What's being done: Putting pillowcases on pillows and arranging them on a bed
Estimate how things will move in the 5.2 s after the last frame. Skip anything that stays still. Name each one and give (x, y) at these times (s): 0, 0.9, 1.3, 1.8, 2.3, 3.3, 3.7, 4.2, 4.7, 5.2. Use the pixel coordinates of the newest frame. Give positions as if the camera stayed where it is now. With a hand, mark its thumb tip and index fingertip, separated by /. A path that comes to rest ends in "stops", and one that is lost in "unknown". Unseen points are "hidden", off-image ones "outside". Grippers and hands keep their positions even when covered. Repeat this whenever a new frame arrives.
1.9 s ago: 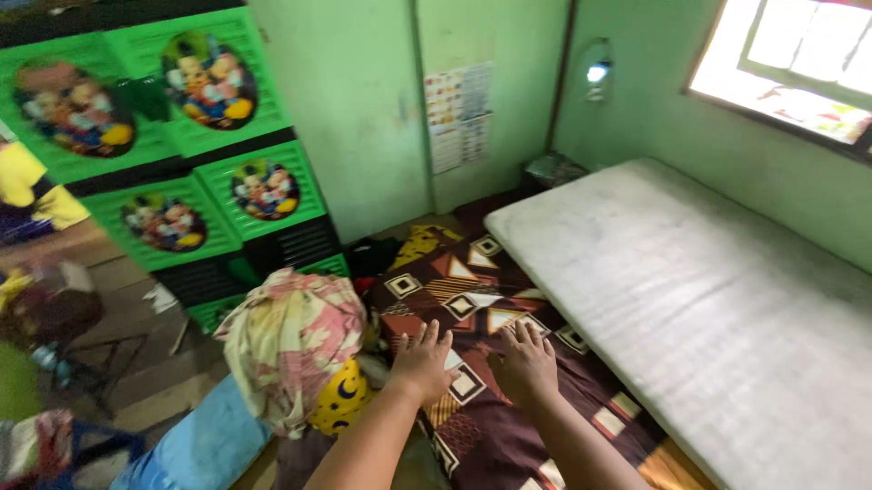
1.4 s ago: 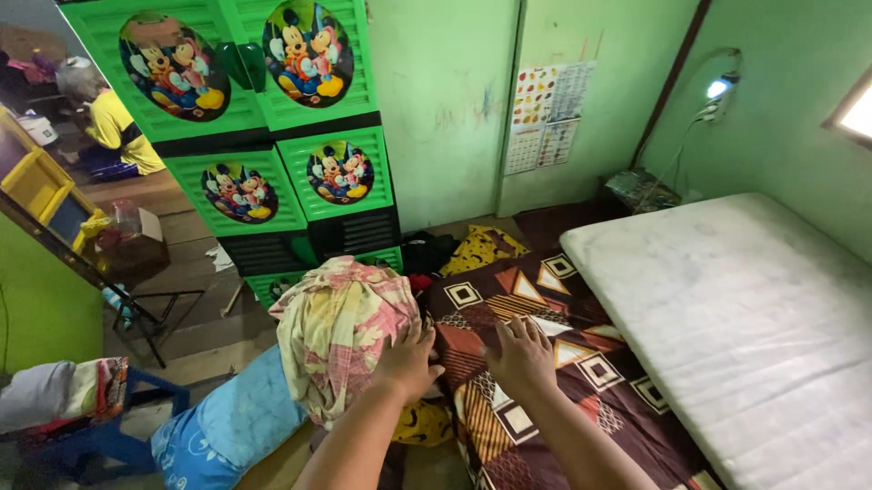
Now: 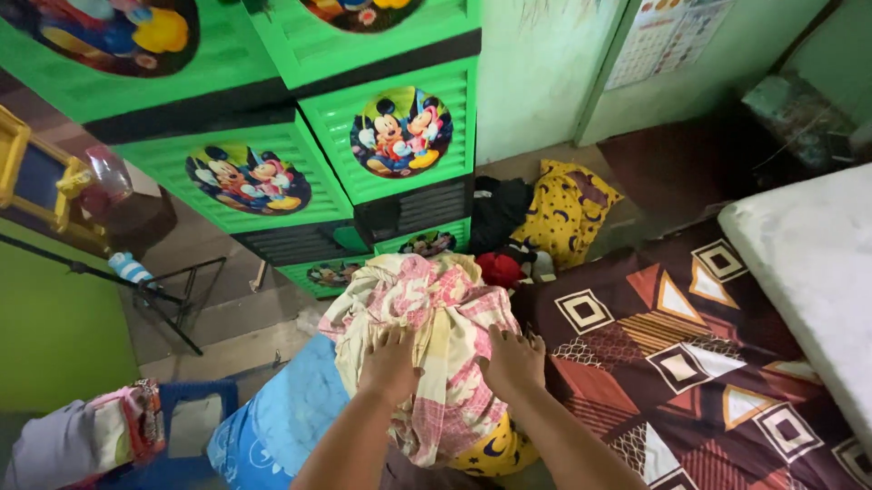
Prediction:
pink and cream floral sheet: (428, 340) (414, 353) (431, 343) outside outside outside stops
yellow moon-and-star bolster: (493, 449) (493, 449) (493, 449) (493, 449) (493, 449) (493, 449) (493, 449) (493, 449) (493, 449) (430, 390)
left hand: (420, 372)/(410, 326) (393, 341)/(395, 313) (467, 395)/(478, 366) outside outside unknown
right hand: (480, 360)/(497, 327) (450, 372)/(451, 365) (444, 407)/(485, 373) outside unknown

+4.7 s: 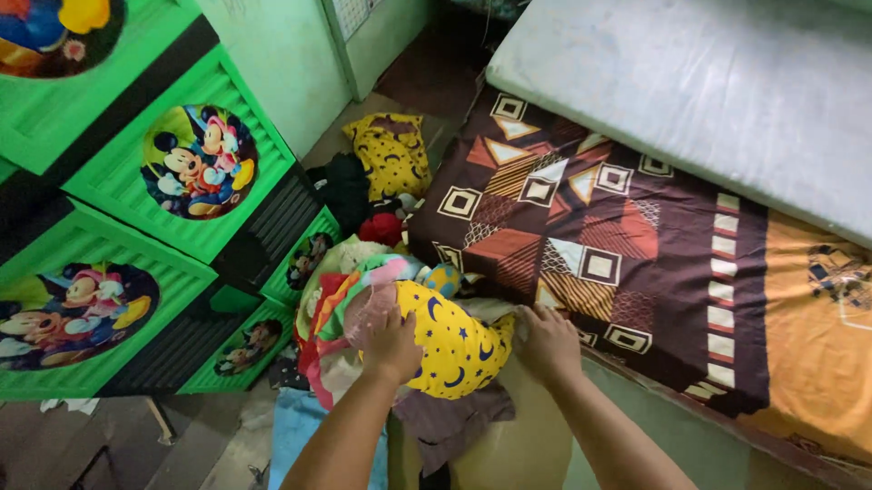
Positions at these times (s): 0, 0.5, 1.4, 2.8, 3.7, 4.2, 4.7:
yellow moon-and-star bolster: (443, 343) (399, 333) (474, 339) (665, 411) (748, 396) (784, 445) outside
left hand: (422, 349)/(409, 312) (347, 318)/(321, 313) (444, 333)/(455, 327) (711, 380)/(727, 378) (714, 410)/(735, 392) (838, 447)/(825, 416) (809, 478)/(819, 430)
right hand: (513, 335)/(521, 307) (392, 323)/(399, 291) (519, 331)/(520, 321) outside/(853, 438) outside outside outside

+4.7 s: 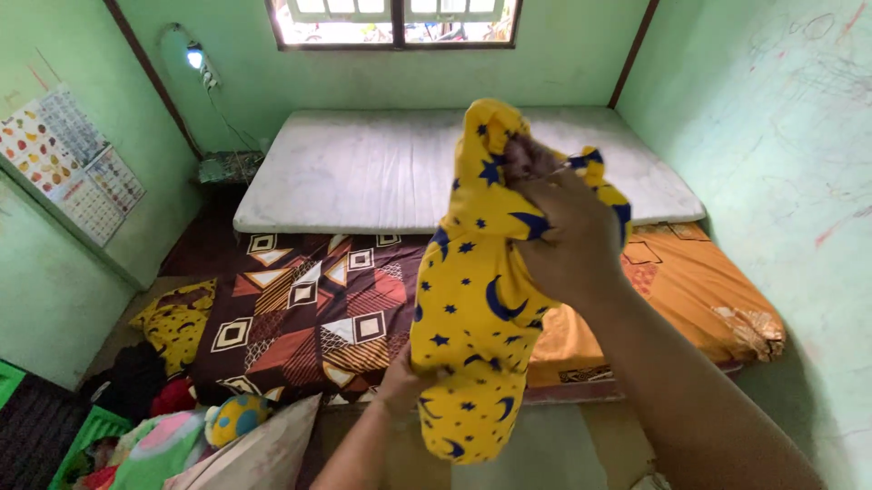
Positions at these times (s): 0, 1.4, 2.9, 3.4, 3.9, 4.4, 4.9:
yellow moon-and-star bolster: (488, 293) (484, 239) (438, 277) (474, 220) (475, 237) (474, 227) (475, 243)
left hand: (442, 370)/(436, 336) (420, 331)/(398, 276) (362, 279)/(370, 270) (397, 225)/(403, 216) (429, 253)/(423, 228) (420, 220)/(417, 214) (429, 247)/(407, 232)
right hand: (506, 233)/(508, 191) (515, 215)/(517, 194) (510, 302)/(500, 276) (552, 232)/(544, 224) (532, 255)/(540, 230) (545, 247)/(548, 234) (518, 247)/(539, 229)

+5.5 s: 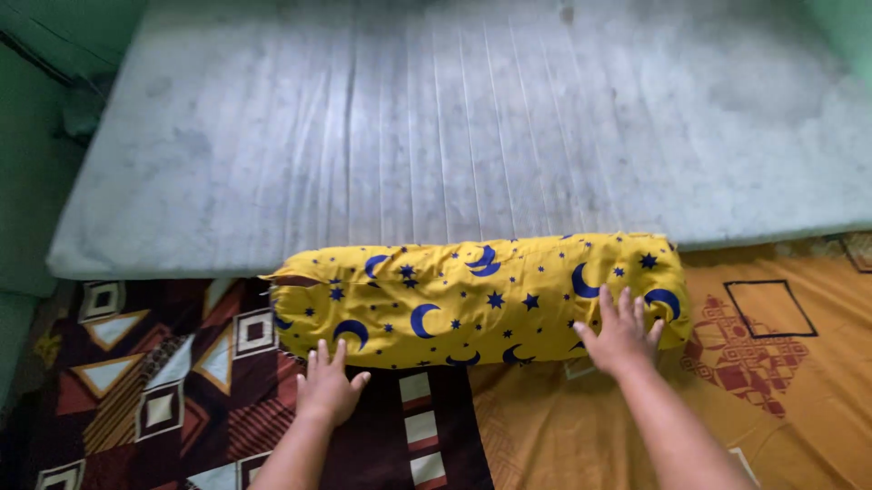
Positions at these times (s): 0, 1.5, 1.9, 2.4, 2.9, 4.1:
left hand: (367, 376)/(339, 339) outside outside outside outside outside
right hand: (577, 325)/(606, 284) outside outside outside outside outside

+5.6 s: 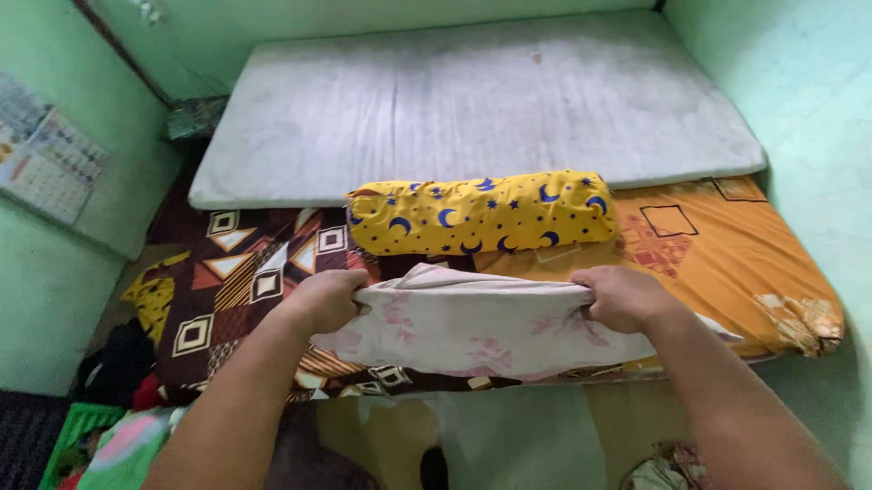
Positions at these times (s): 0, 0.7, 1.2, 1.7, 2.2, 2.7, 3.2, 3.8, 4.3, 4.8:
pink and white pillow: (480, 327) (483, 274) (490, 288) (492, 309) (488, 300) (490, 297) (492, 251) (482, 250) (482, 247) (482, 255)
left hand: (366, 311)/(366, 290) (447, 282)/(441, 248) (445, 322)/(430, 298) (445, 329)/(429, 304) (454, 293)/(444, 271) (409, 242)/(408, 243) (398, 192)/(373, 190) (398, 214)/(373, 213) (439, 227)/(418, 214) (420, 268)/(405, 247)
right hand: (583, 314)/(575, 297) (525, 292)/(537, 271) (517, 321)/(533, 290) (519, 327)/(537, 298) (490, 283)/(499, 258) (564, 248)/(574, 251) (570, 190)/(597, 177) (518, 213)/(533, 194) (505, 217)/(517, 195) (562, 258)/(587, 241)

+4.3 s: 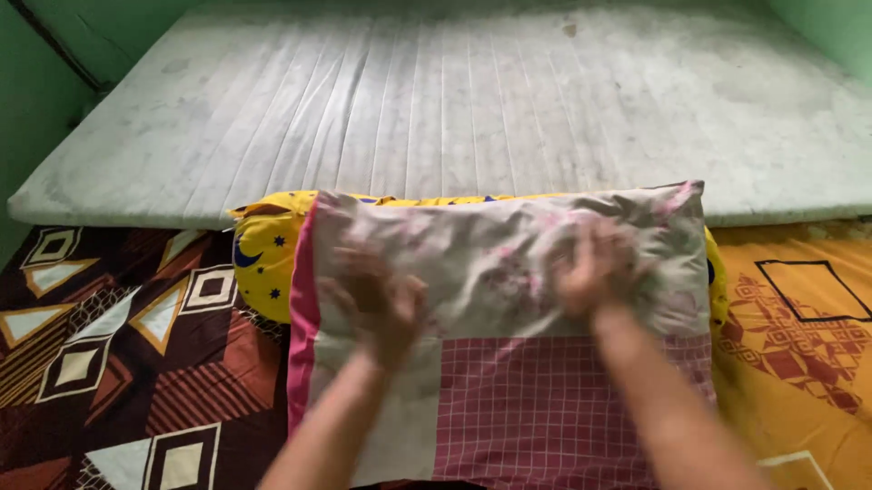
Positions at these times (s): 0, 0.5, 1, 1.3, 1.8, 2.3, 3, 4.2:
pink and white pillow: (501, 333) (499, 347) (504, 344) (506, 342) (500, 339) (507, 342) (519, 275) (531, 293)
left hand: (412, 280)/(365, 252) (369, 362)/(341, 315) (408, 354)/(392, 307) (467, 311)/(448, 261) (443, 299)/(424, 252) (320, 264)/(322, 254) (302, 265)/(301, 239) (415, 341)/(411, 330)
right hand: (551, 265)/(575, 221) (674, 362)/(732, 330) (620, 356)/(662, 308) (567, 297)/(607, 255) (593, 293)/(627, 250) (689, 288)/(690, 284) (786, 275)/(773, 246) (497, 325)/(508, 282)

